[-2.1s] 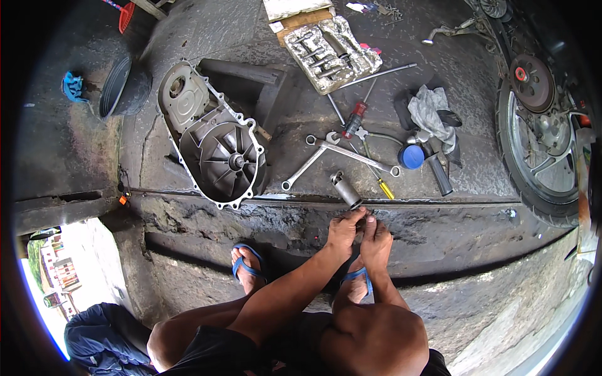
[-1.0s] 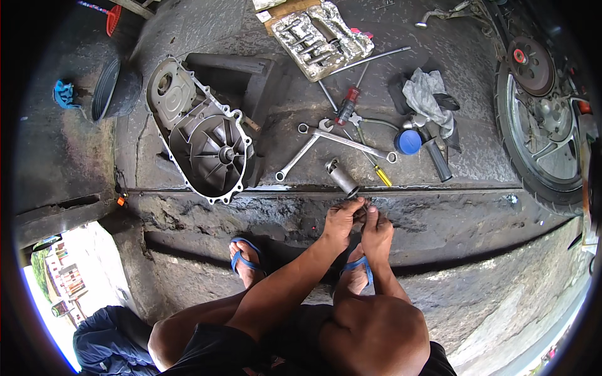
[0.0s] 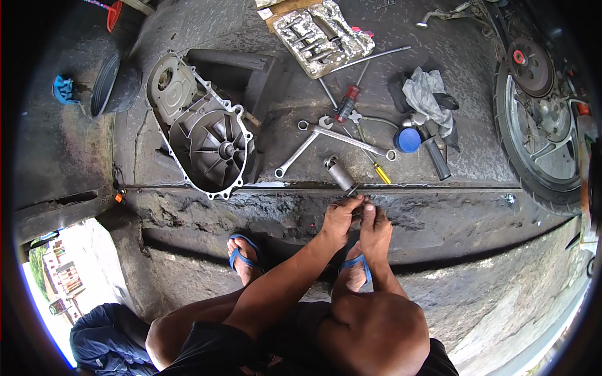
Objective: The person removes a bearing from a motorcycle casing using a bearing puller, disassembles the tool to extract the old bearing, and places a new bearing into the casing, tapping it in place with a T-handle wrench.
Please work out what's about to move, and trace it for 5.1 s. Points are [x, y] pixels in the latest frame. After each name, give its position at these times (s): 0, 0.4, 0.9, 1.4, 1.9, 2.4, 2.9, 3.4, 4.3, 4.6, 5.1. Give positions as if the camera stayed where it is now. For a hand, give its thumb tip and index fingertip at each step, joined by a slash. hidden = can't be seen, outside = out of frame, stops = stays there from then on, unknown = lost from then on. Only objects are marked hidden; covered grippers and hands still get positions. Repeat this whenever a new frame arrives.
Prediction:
right hand: [371, 204]/[366, 210] [370, 205]/[364, 216] [375, 206]/[367, 221] [375, 206]/[370, 217] [374, 207]/[368, 220] [376, 206]/[368, 224] [375, 207]/[372, 214] stops

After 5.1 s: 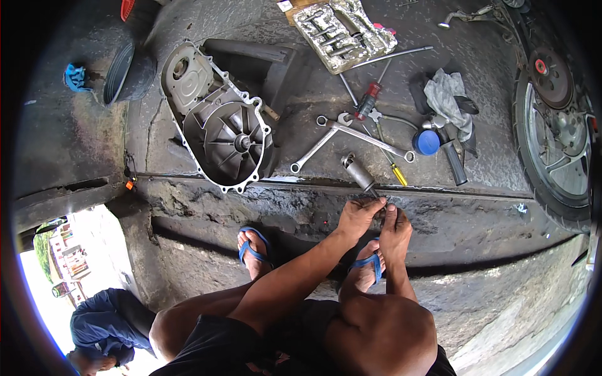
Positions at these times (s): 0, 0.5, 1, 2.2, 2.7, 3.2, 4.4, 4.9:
cylindrical metal bearing puller: [368, 183] [371, 185] [375, 195] [392, 190] [391, 185] [396, 179] [335, 150] [341, 134]
silver combination wrench: [319, 144] [319, 144] [319, 144] [323, 143] [325, 146] [352, 192] hidden hidden
silver double ring wrench: [366, 138] [366, 138] [366, 138] [366, 138] [366, 138] [359, 152] hidden [362, 147]
red and black handled screwdriver: [373, 92] [373, 92] [373, 92] [373, 92] [373, 92] [373, 92] [377, 89] [416, 190]
left hand: [383, 199]/[384, 205] [358, 179]/[358, 191] [379, 194]/[379, 200] [322, 162]/[314, 146] [323, 162]/[315, 153] [348, 205]/[344, 201] [302, 133]/[321, 139] [308, 119]/[324, 123]
right hand: [394, 205]/[388, 213] [398, 202]/[386, 221] [379, 213]/[391, 208] [391, 201]/[400, 208] [397, 197]/[397, 207] [407, 190]/[404, 203] [363, 90]/[389, 91] [417, 195]/[411, 190]

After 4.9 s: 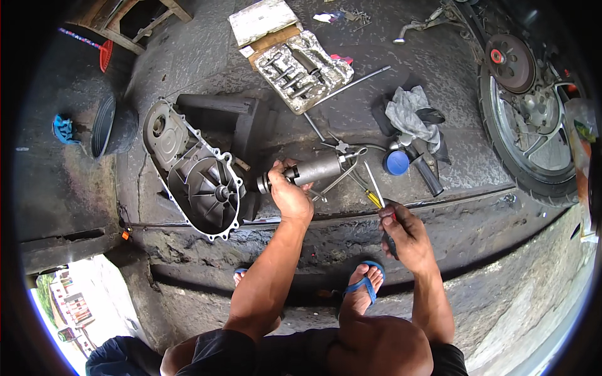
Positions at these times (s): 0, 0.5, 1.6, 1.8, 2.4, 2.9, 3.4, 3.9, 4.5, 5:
cylindrical metal bearing puller: [309, 172] [331, 197] [337, 182] [336, 184] [337, 190] [362, 229] [375, 228] [376, 225] [374, 231] [392, 235]
silver combination wrench: hidden [290, 154] [355, 235] [353, 236] [345, 234] [359, 251] [362, 253] [364, 254] [362, 255] hidden
red and black handled screwdriver: [386, 212] [421, 225] [411, 226] [409, 229] [386, 242] [387, 272] [408, 264] [411, 256] [427, 275] [434, 258]
left hand: [275, 164]/[291, 165] [316, 189]/[329, 180] [320, 176]/[333, 186] [318, 178]/[333, 188] [332, 176]/[337, 193] [360, 207]/[363, 219] [370, 214]/[367, 230] [368, 213]/[370, 231] [365, 214]/[363, 231] [369, 206]/[387, 241]
right hand: [388, 217]/[382, 212] [423, 238]/[422, 218] [410, 241]/[412, 220] [408, 242]/[409, 221] [376, 250]/[383, 231] [370, 278]/[376, 274] [396, 255]/[404, 265] [398, 251]/[406, 257] [417, 267]/[412, 277] [422, 255]/[421, 263]

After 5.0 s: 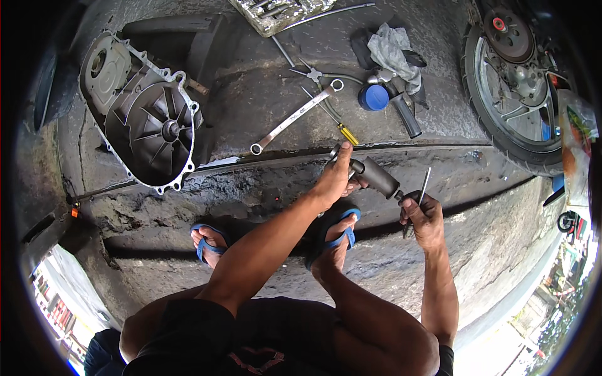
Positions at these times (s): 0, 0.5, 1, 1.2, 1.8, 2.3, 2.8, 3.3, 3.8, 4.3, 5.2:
cylindrical metal bearing puller: [371, 175] [367, 173] [365, 168] [366, 170] [360, 159] [358, 160] [364, 162] [363, 160] [353, 157] [348, 156] [339, 159]
red and black handled screwdriver: [418, 202] [415, 208] [411, 202] [407, 199] [390, 222] [430, 222] [444, 172] [421, 133] [419, 116] [409, 105] [391, 113]
left hand: [345, 142]/[362, 182] [346, 139]/[359, 171] [353, 145]/[356, 158] [353, 145]/[359, 156] [339, 143]/[349, 150] [332, 144]/[344, 159] [345, 156]/[347, 157] [340, 147]/[349, 160] [323, 145]/[342, 157] [362, 164]/[345, 138] [350, 162]/[333, 156]
right hand: [405, 198]/[403, 206] [399, 203]/[406, 203] [397, 201]/[405, 200] [395, 199]/[403, 197] [388, 218]/[385, 206] [428, 230]/[434, 218] [463, 172]/[463, 163] [424, 115]/[431, 118] [402, 103]/[401, 113] [386, 97]/[390, 105] [362, 123]/[371, 126]

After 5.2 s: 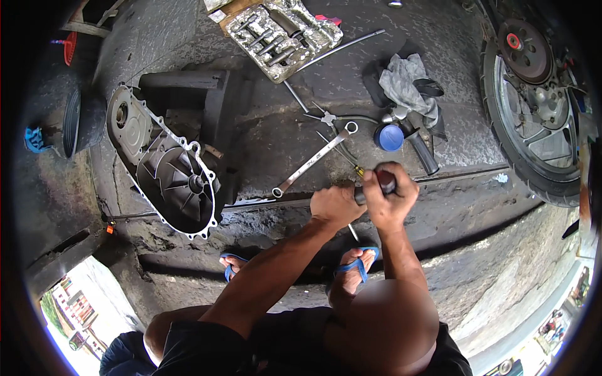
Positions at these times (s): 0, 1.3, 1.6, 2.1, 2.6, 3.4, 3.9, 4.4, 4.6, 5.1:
cylindrical metal bearing puller: [357, 196] [372, 207] [364, 189] [324, 196] [317, 191] [354, 213] [342, 198] [342, 203] [347, 217] [298, 244]
silver combination wrench: [352, 228] [358, 232] [356, 220] [353, 214] stops
red and black handled screwdriver: [386, 182] [412, 168] [409, 129] [399, 113] [356, 163] stops
left hand: [368, 199]/[352, 193] [377, 215]/[366, 202] [373, 196]/[359, 179] [339, 220]/[331, 199] [322, 201]/[305, 187] [337, 192]/[332, 186] [366, 223]/[356, 198] [375, 211]/[357, 216] [376, 225]/[353, 224] [319, 252]/[293, 248]
right hand: [371, 174]/[381, 175] [418, 131]/[412, 135] [414, 91]/[407, 96] [412, 77]/[405, 81] [346, 173]/[361, 188] [352, 230]/[364, 211] [341, 233]/[355, 203] [335, 227]/[354, 198] [330, 221]/[333, 205] [381, 151]/[384, 142]

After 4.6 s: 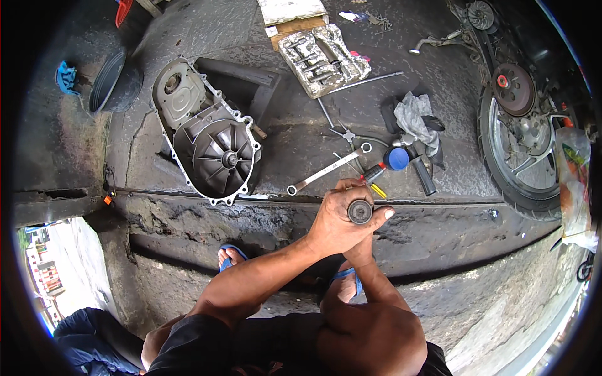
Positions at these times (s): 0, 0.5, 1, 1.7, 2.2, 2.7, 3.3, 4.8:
cylindrical metal bearing puller: [359, 212] [313, 232] [250, 248] [239, 234] [228, 232] [225, 217] [230, 215] [247, 217]
steel T-handle wrench: [325, 102] [325, 102] [339, 105] [370, 79] [258, 54] [219, 222] [227, 216] [279, 146]
left hand: [387, 211]/[368, 210] [331, 241]/[306, 236] [273, 254]/[255, 250] [260, 233]/[241, 235] [248, 229]/[227, 233] [242, 219]/[237, 215] [248, 216]/[242, 216] [267, 223]/[256, 220]
right hand: [340, 221]/[344, 209] [389, 169]/[392, 163] [388, 88]/[385, 73] [413, 111]/[418, 115] [410, 144]/[400, 144] [367, 254]/[376, 233] [362, 248]/[368, 237] [388, 223]/[386, 222]

